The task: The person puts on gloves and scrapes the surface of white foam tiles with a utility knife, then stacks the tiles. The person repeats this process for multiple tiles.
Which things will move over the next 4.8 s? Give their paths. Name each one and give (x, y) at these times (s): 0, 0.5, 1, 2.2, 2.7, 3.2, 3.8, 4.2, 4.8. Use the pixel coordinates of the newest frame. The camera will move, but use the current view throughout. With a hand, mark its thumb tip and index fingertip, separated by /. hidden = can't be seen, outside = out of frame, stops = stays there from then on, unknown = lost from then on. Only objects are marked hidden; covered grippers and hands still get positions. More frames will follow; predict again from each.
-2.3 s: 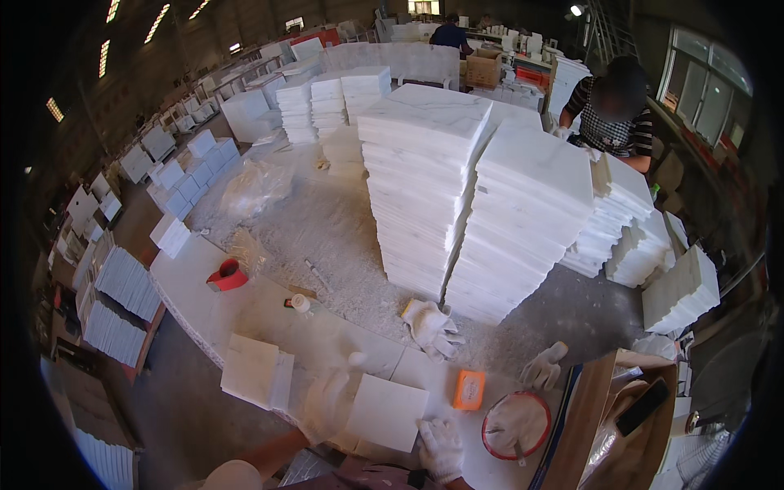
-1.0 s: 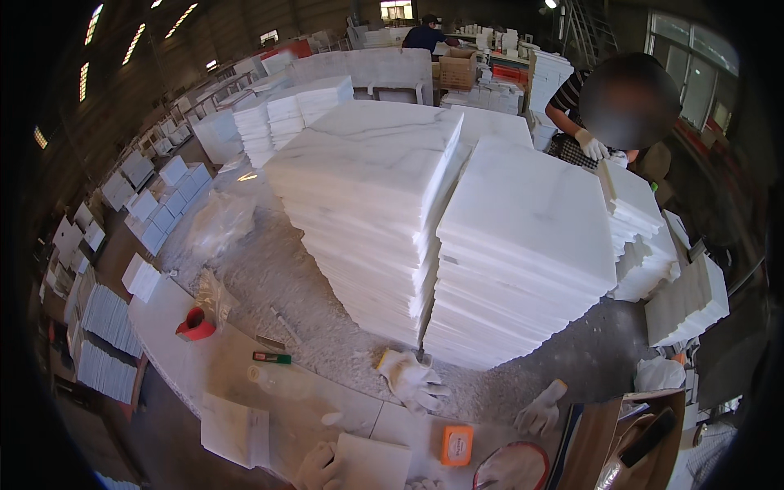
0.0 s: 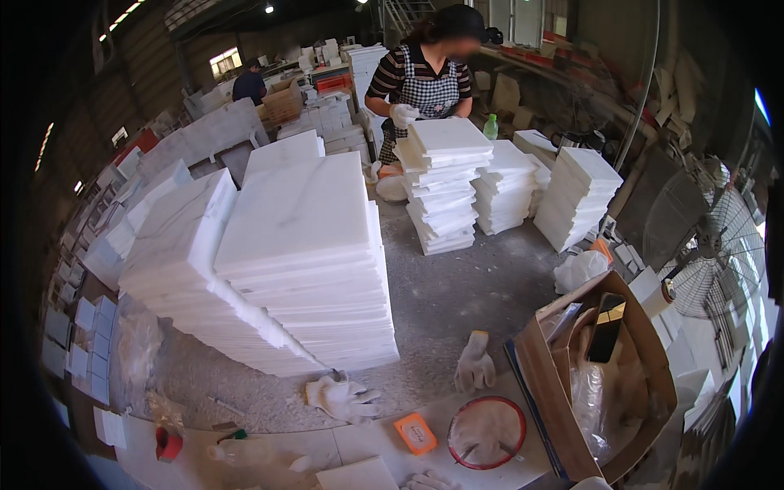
left hand: (343, 477)/(333, 458) (344, 484)/(332, 464) (344, 489)/(330, 468) outside/(329, 482) outside outside outside outside (343, 486)/(314, 470)
right hand: outside/(407, 486) outside/(406, 487) outside/(406, 487) (421, 489)/(408, 480) (427, 479)/(431, 440) outside/(374, 484) outside/(372, 488) outside/(371, 485) outside/(399, 473)

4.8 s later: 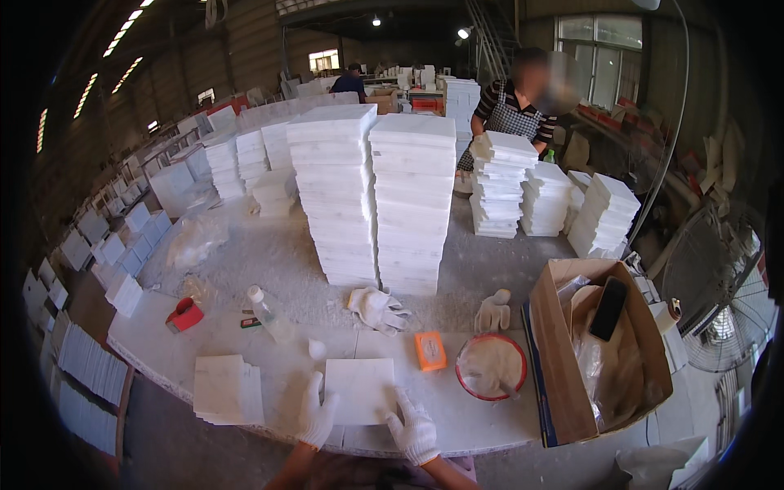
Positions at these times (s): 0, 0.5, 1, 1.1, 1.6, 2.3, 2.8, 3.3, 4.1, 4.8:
left hand: (337, 397)/(317, 374) (343, 386)/(329, 376) (360, 387)/(345, 375) (362, 389)/(347, 377) (353, 399)/(340, 379) (358, 406)/(342, 382) (352, 398)/(339, 372) (428, 450)/(425, 417) (373, 406)/(358, 375) (357, 444)/(372, 460)
right hand: (386, 415)/(399, 389) (387, 410)/(401, 388) (404, 409)/(414, 388) (409, 409)/(418, 389) (409, 417)/(423, 392) (399, 416)/(424, 385) (411, 410)/(430, 385) (458, 420)/(461, 408) (393, 440)/(367, 431) (514, 414)/(538, 392)

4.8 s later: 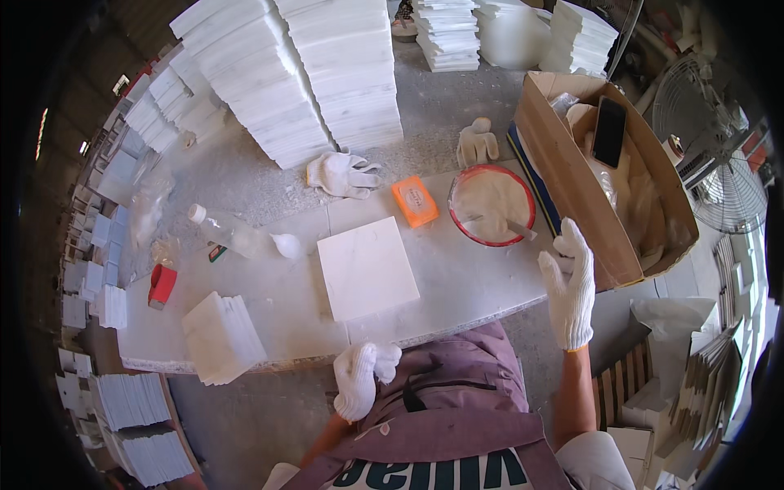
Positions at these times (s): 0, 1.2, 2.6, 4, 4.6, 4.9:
small white squeeze bottle: (287, 245) (287, 245) (287, 245) (288, 248) (298, 255) (297, 257)
metal utility blade: (521, 229) (501, 213) (400, 241) (453, 301) (420, 254) (410, 250)
left hand: (363, 345)/(387, 359) (447, 373)/(451, 367) (347, 316)/(334, 299) (305, 247)/(286, 241) (309, 260)/(295, 253) (311, 260)/(293, 251)
right hand: (534, 262)/(556, 230) (516, 216)/(514, 210) (423, 244)/(419, 237) (464, 300)/(450, 295) (439, 266)/(429, 242) (421, 260)/(416, 237)

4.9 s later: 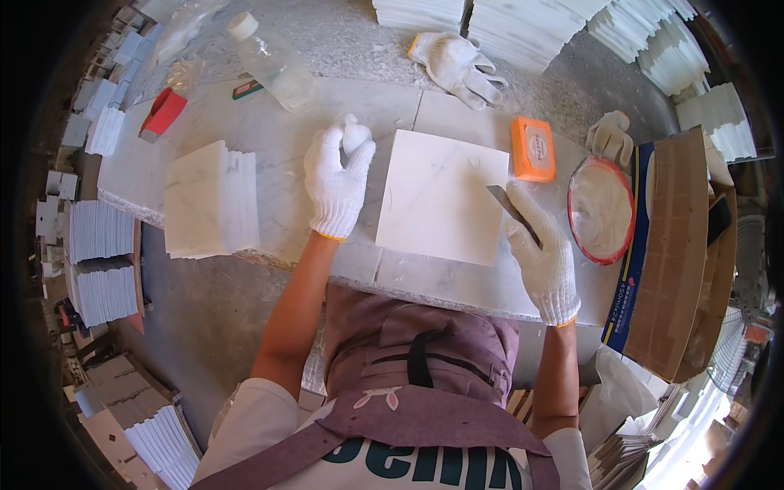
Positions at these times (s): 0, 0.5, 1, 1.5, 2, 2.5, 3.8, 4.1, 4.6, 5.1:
small white squeeze bottle: (354, 136) (354, 135) (355, 136) (354, 135) (357, 135) (354, 136) (427, 145) (430, 147) stops
metal utility blade: (510, 207) (486, 177) (484, 184) (478, 172) (490, 173) (491, 178) (510, 210) stops
left hand: (368, 146)/(350, 125) (367, 145)/(349, 126) (368, 144)/(350, 127) (367, 145)/(352, 129) (365, 146)/(353, 130) (368, 145)/(351, 130) (431, 150)/(433, 114) (435, 150)/(435, 117) (437, 147)/(440, 121) (434, 148)/(443, 123)
right hand: (514, 225)/(517, 192) (495, 201)/(492, 173) (490, 207)/(484, 173) (488, 196)/(484, 166) (493, 186)/(489, 159) (495, 195)/(489, 158) (506, 236)/(520, 207) stops

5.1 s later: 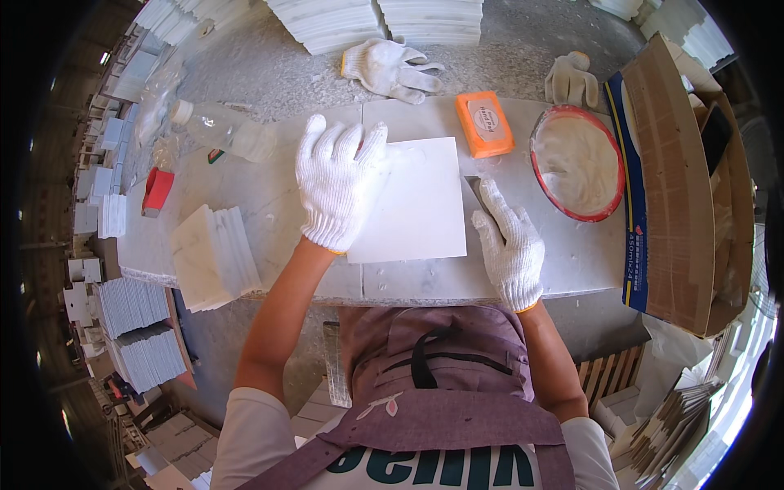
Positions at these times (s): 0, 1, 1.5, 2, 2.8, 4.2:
small white squeeze bottle: (379, 159) (381, 159) (382, 160) (375, 157) (298, 161) (295, 164)
metal utility blade: (477, 192) (477, 192) (477, 192) (481, 189) (492, 194) (516, 229)
left hand: (382, 156)/(379, 130) (380, 157)/(382, 134) (382, 158)/(382, 133) (377, 153)/(379, 133) (317, 166)/(296, 154) (427, 174)/(421, 127)
right hand: (477, 218)/(486, 183) (476, 218)/(485, 184) (477, 218)/(486, 183) (481, 216)/(491, 183) (496, 215)/(501, 182) (516, 256)/(512, 257)

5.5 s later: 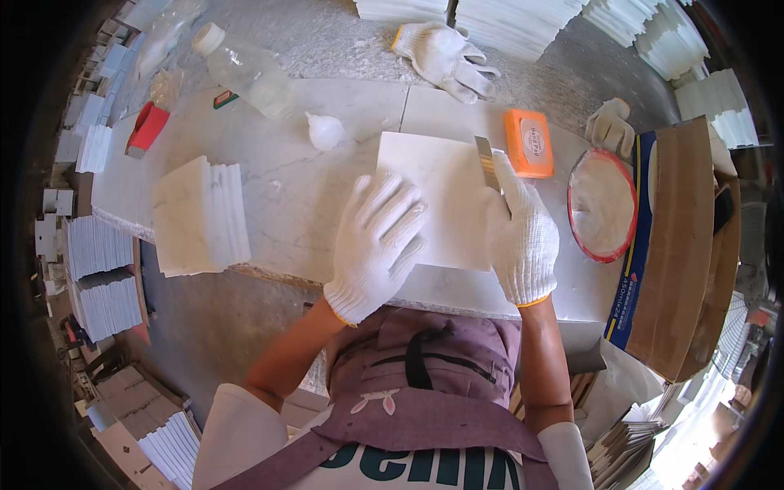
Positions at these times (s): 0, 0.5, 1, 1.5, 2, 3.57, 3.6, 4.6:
metal utility blade: (488, 164) (479, 163) (476, 160) (475, 157) (511, 209) (502, 275) stops
metal utility blade: hidden hidden hidden hidden hidden (579, 213) (576, 211) (491, 271)
left hand: (418, 238)/(421, 205) (407, 234)/(408, 199) (404, 243)/(408, 204) (403, 239)/(406, 203) (403, 229)/(407, 197) (483, 304)/(484, 292) (482, 306)/(483, 293) (486, 294)/(481, 291)
right hand: (493, 199)/(505, 159) (483, 198)/(491, 159) (475, 193)/(488, 147) (479, 188)/(485, 147) (510, 243)/(514, 211) (581, 227)/(589, 204) (576, 220)/(581, 199) (505, 304)/(509, 280)

